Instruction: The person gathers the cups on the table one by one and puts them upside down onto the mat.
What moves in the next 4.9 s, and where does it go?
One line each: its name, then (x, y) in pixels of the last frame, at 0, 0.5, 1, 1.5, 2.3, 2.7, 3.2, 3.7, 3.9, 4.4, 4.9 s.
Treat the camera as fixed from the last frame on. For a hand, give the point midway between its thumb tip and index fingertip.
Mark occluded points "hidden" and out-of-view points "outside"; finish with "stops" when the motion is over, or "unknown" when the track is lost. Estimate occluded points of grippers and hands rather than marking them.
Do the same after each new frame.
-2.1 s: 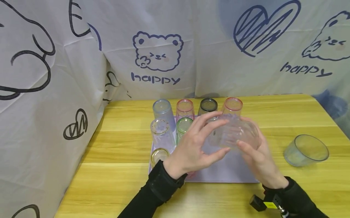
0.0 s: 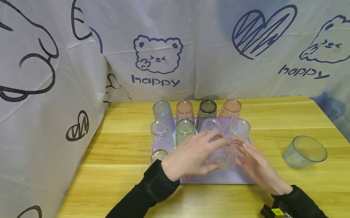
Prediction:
clear colorless glass cup: (220, 154) (219, 160) (215, 164) (214, 164) stops
left hand: (222, 154) (222, 161) (218, 163) (217, 165) (201, 158) (192, 159) (192, 158) (192, 157) (192, 158) (195, 155) (209, 150)
right hand: (233, 140) (237, 146) (235, 149) (234, 150) (219, 155) (213, 158) (211, 157) (212, 158) (213, 157) (222, 157) (238, 152)

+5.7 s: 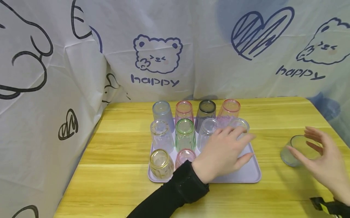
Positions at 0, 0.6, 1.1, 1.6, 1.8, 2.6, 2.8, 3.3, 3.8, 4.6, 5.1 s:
blue-gray tinted glass cup: (301, 151) (301, 151) (301, 151) (291, 149) (287, 148) (283, 122) (277, 116) (254, 113) (235, 120) (229, 122) (228, 125)
left hand: (247, 144) (263, 145) (263, 146) (262, 147) (261, 147) (239, 130) (231, 123) (217, 115) (222, 120) stops
right hand: (289, 135) (303, 136) (293, 136) (279, 137) (274, 137) (281, 118) (276, 109) (260, 106) (243, 109) (238, 113) (229, 126)

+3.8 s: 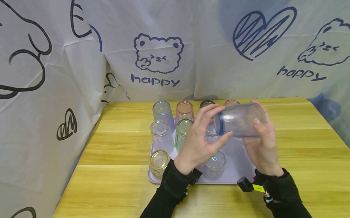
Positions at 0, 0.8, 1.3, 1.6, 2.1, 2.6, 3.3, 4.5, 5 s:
blue-gray tinted glass cup: (240, 121) (232, 124) (230, 127) (228, 129) (230, 131) (236, 132) (257, 145) (243, 166) (241, 165)
left hand: (224, 121) (223, 123) (222, 122) (223, 123) (226, 124) (225, 124) (203, 142) (182, 155) (179, 156)
right hand: (245, 110) (240, 114) (231, 127) (227, 126) (226, 127) (230, 128) (245, 145) (233, 164) (233, 162)

